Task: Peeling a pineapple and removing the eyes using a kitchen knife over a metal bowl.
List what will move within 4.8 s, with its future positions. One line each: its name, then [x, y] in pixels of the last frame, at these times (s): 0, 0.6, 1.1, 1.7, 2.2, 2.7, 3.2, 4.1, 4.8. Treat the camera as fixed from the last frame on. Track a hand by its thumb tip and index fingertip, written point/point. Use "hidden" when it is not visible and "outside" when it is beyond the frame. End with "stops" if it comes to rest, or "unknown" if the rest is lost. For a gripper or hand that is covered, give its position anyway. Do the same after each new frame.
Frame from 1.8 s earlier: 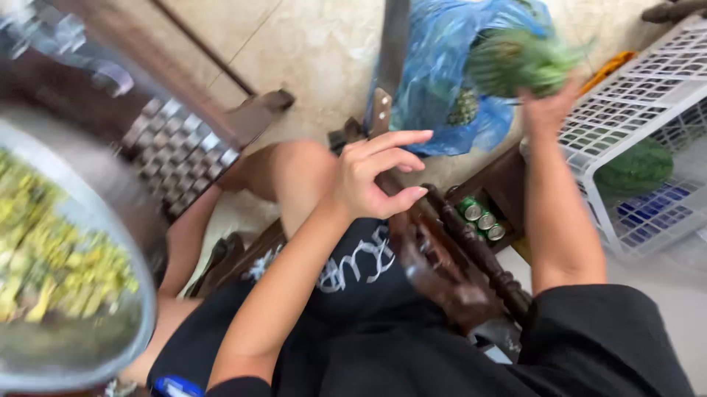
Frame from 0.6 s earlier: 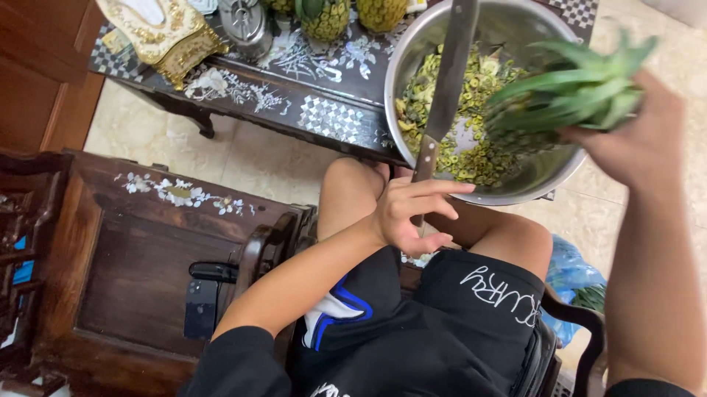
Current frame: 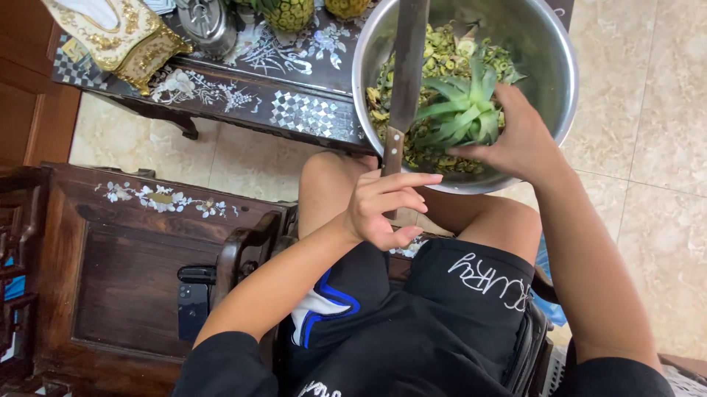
pineapple with leafy crown: [458, 116] [461, 138] [464, 129] [464, 129] [464, 129] [489, 131] [445, 119] [408, 120] [416, 109]
large kitchen knife with wooden handle: [403, 97] [406, 105] [417, 103] [540, 159] [594, 151] [580, 140] [539, 146] [517, 130] [506, 129]
left hand: [419, 228]/[417, 208] [412, 228]/[411, 212] [416, 240]/[417, 224] [482, 314]/[498, 289] [522, 201]/[554, 172] [446, 146]/[494, 112] [408, 133]/[448, 89] [448, 113]/[425, 119] [439, 116]/[408, 91]
right hand: [453, 150]/[479, 93] [453, 173]/[494, 111] [498, 200]/[512, 167] [481, 222]/[466, 210] [563, 190]/[557, 185] [542, 190]/[540, 186] [513, 198]/[511, 193] [512, 192]/[513, 188] [515, 193]/[503, 186]

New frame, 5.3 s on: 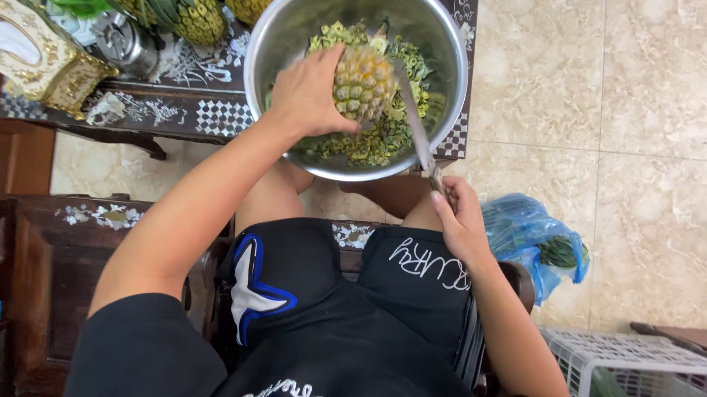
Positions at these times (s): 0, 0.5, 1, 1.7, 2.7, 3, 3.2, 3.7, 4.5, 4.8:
pineapple with leafy crown: [353, 86] [337, 85] [336, 91] [326, 85] [307, 70] [303, 70] [312, 83] [302, 75] [332, 77] [341, 84]
large kitchen knife with wooden handle: [419, 132] [404, 131] [395, 121] [379, 99] [367, 95] [362, 93] [366, 87] [362, 94] [414, 44] [429, 48]
left hand: [356, 129]/[336, 43] [339, 133]/[323, 41] [335, 142]/[326, 52] [330, 130]/[312, 39] [315, 113]/[284, 34] [316, 119]/[284, 33] [323, 126]/[298, 44] [318, 124]/[278, 39] [358, 135]/[299, 40] [354, 140]/[305, 34]
right hand: [436, 195]/[434, 186] [409, 198]/[408, 186] [398, 192]/[404, 180] [383, 163]/[396, 152] [376, 156]/[388, 146] [382, 158]/[394, 144] [379, 152]/[390, 142] [376, 154]/[388, 143] [354, 130]/[389, 95] [370, 135]/[408, 102]

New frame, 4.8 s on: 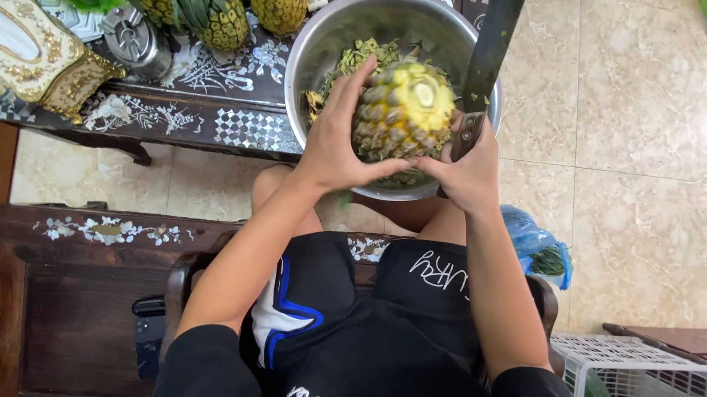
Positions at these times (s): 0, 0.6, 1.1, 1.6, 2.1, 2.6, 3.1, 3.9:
pineapple with leafy crown: [403, 110] [370, 128] [356, 137] [357, 133] [361, 134] [354, 124] [357, 130] [353, 125]
large kitchen knife with wooden handle: [483, 77] [404, 84] [426, 115] [387, 146] [382, 135] [383, 137] [381, 130] [380, 121]
left hand: [407, 166]/[371, 58] [372, 171]/[354, 88] [357, 174]/[344, 94] [372, 163]/[338, 90] [380, 166]/[345, 93] [376, 151]/[332, 86] [375, 159]/[333, 90] [372, 156]/[323, 89]
right hand: [413, 157]/[454, 127] [385, 165]/[419, 131] [437, 189]/[435, 180] [409, 209]/[414, 194] [403, 199]/[417, 193] [407, 197]/[421, 187] [403, 185]/[418, 178] [402, 171]/[417, 165]

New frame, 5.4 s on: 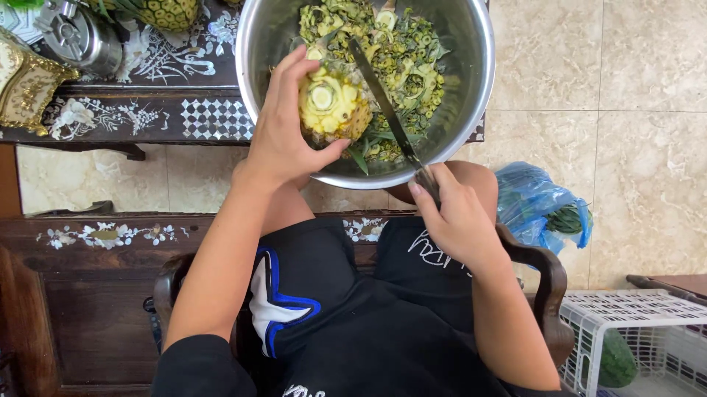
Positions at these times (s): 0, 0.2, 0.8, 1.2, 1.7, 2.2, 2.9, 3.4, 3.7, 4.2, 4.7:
large kitchen knife with wooden handle: [390, 116] [377, 115] [365, 104] [365, 105] [360, 100] [360, 95] [357, 91] [352, 104] [352, 96] [359, 99] [402, 80]
left hand: [345, 141]/[314, 62] [354, 150]/[304, 58] [357, 146]/[316, 66] [356, 142]/[312, 66] [356, 139]/[308, 70] [358, 145]/[314, 72] [349, 142]/[297, 71] [350, 149]/[305, 71] [350, 142]/[305, 70] [349, 140]/[300, 70] [346, 149]/[311, 72]
right hand: [416, 187]/[418, 165] [402, 185]/[409, 170] [394, 172]/[409, 163] [394, 175]/[409, 161] [389, 165]/[406, 152] [385, 157]/[402, 148] [385, 147]/[398, 135] [388, 170]/[403, 160] [385, 156]/[400, 145] [393, 156]/[409, 144] [427, 139]/[439, 121]

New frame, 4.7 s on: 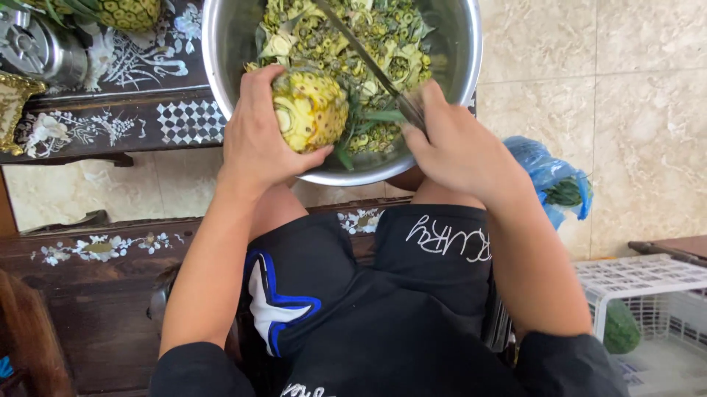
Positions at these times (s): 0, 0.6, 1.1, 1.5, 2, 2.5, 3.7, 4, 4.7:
pineapple with leafy crown: [308, 110] [301, 98] [300, 96] [298, 95] [300, 95] [298, 96] [330, 109] [326, 103] [334, 108]
large kitchen knife with wooden handle: [376, 68] [357, 117] [317, 86] [317, 82] [320, 68] [348, 92] [399, 123] [401, 116] [358, 101]
left hand: [326, 146]/[278, 68] [330, 125]/[257, 62] [332, 122]/[256, 64] [331, 121]/[256, 62] [331, 121]/[256, 63] [327, 121]/[251, 67] [359, 146]/[311, 69] [357, 138]/[297, 47] [364, 132]/[311, 62]
right hand: [407, 129]/[419, 109] [380, 159]/[393, 149] [364, 149]/[379, 142] [361, 148]/[377, 140] [361, 119]/[374, 108] [373, 130]/[384, 120] [424, 188]/[428, 173] [424, 187]/[426, 168] [396, 171]/[412, 163]

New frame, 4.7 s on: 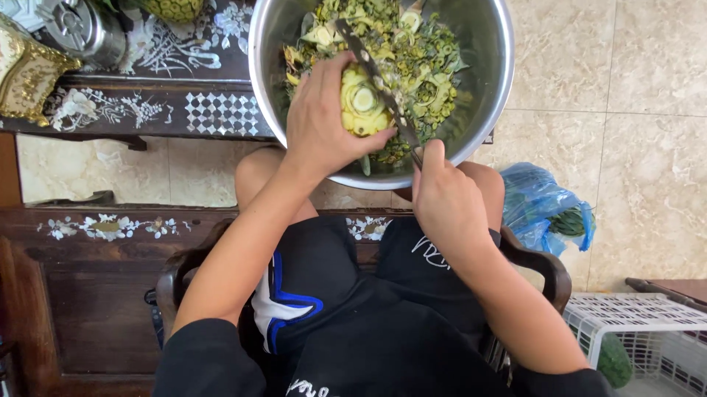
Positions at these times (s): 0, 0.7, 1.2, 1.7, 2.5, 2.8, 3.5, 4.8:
pineapple with leafy crown: [365, 103] [364, 101] [367, 103] [351, 92] [346, 97] stops
large kitchen knife with wooden handle: [387, 99] [393, 101] [391, 85] [392, 97] [391, 129] [359, 91] [372, 92] [374, 93]
left hand: [389, 129]/[349, 55] [389, 129]/[348, 55] [388, 132]/[347, 58] [372, 118]/[328, 51] [362, 137]/[318, 53] [367, 137]/[316, 60] [365, 135]/[320, 52] [364, 139]/[316, 58]
right hand: [415, 170]/[431, 164] [423, 173]/[438, 161] [413, 150]/[428, 139] [417, 161]/[430, 145] [405, 164]/[415, 157] [392, 153]/[407, 142] [400, 149]/[415, 142] [400, 148]/[415, 130]

